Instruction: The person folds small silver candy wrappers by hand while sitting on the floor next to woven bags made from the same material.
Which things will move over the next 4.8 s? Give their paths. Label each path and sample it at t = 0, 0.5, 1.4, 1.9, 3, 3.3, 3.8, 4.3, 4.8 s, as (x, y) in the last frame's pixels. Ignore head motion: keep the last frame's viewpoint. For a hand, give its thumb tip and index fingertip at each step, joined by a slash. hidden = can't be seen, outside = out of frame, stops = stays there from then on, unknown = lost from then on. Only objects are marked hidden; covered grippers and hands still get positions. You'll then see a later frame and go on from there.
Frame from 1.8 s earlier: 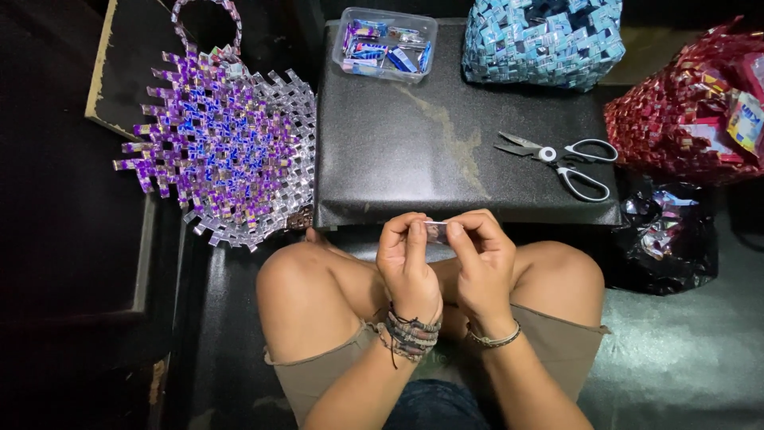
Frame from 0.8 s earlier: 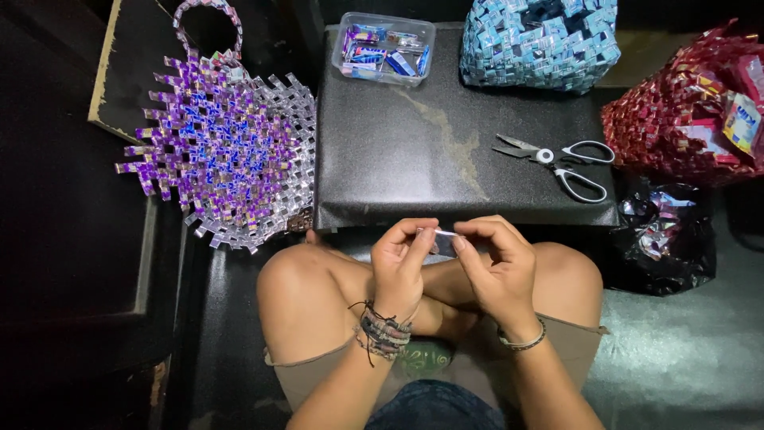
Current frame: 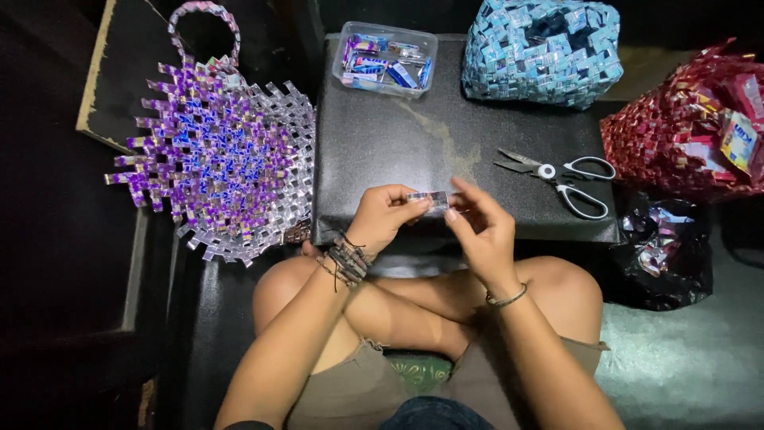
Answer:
small silver candy wrapper: (430, 202) (419, 193) (420, 201) (420, 198) stops
left hand: (427, 205)/(421, 204) (416, 198)/(417, 194) (401, 197)/(410, 194) (404, 197)/(412, 191) (405, 191)/(410, 190) (404, 191)/(409, 190) (412, 192)/(412, 194) (409, 192)/(410, 196) (406, 192)/(408, 201)
right hand: (449, 213)/(454, 181) (428, 196)/(427, 188) (438, 198)/(431, 192) (432, 198)/(429, 191) (429, 187)/(426, 191) (434, 182)/(429, 193) (435, 182)/(426, 194) (421, 186)/(422, 194) (436, 178)/(428, 195)

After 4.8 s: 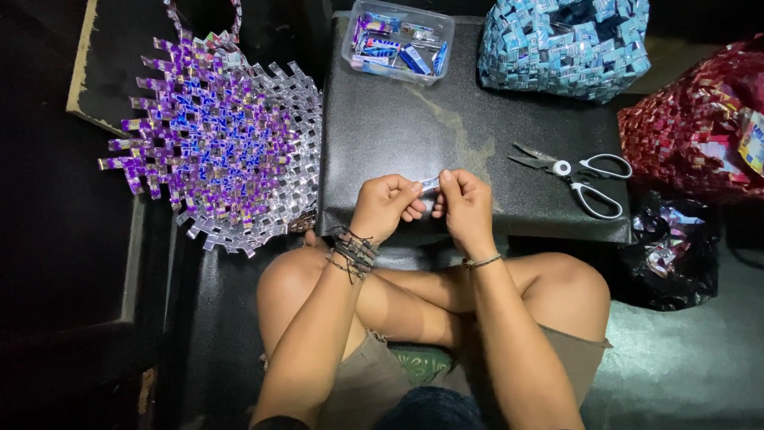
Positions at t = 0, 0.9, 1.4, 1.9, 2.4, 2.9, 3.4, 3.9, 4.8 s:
left hand: (416, 185)/(418, 194) (416, 187)/(418, 194) (407, 175)/(419, 193) (419, 182)/(422, 186) (420, 183)/(424, 186) (412, 184)/(416, 186) (412, 181)/(415, 184) (424, 186)/(425, 183) (403, 179)/(404, 183)
right hand: (448, 172)/(439, 189) (436, 179)/(437, 190) (449, 174)/(438, 186) (449, 176)/(437, 185) (431, 179)/(433, 179) (437, 180)/(437, 183) (447, 180)/(444, 183) (440, 181)/(439, 185) (437, 203)/(435, 170)

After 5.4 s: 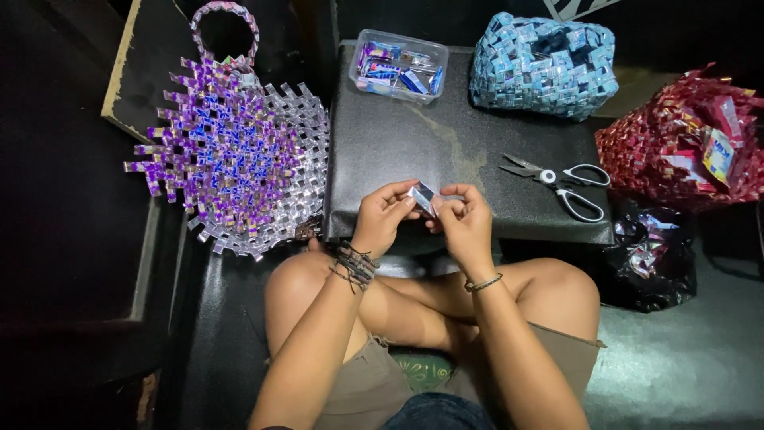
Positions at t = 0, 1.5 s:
right hand: (439, 201)/(446, 193) (431, 199)/(429, 201)

